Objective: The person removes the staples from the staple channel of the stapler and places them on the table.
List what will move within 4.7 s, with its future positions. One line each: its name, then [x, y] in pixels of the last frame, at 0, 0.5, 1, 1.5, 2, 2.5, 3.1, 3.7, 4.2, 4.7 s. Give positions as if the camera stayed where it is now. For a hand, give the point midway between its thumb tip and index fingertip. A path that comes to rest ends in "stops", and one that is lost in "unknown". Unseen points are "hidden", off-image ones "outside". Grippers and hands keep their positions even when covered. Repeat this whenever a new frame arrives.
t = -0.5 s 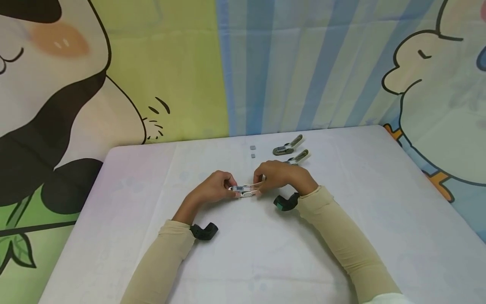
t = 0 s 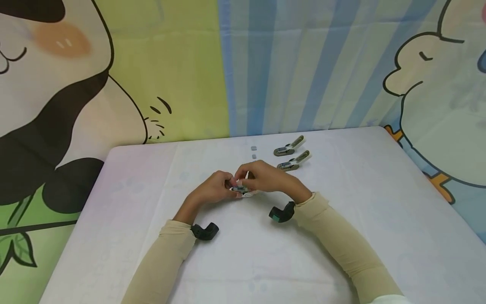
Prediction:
pink and white stapler: [244, 191] [243, 193] [242, 193] [242, 193] [247, 191] [249, 190] [248, 191] [249, 190] [250, 190] [255, 192]
small silver staple strip: hidden hidden hidden hidden [241, 178] [251, 162] [252, 165] stops
right hand: [235, 182] [237, 192] [235, 191] [236, 190] [242, 178] [251, 162] [252, 163] [257, 164] [253, 178] [265, 189]

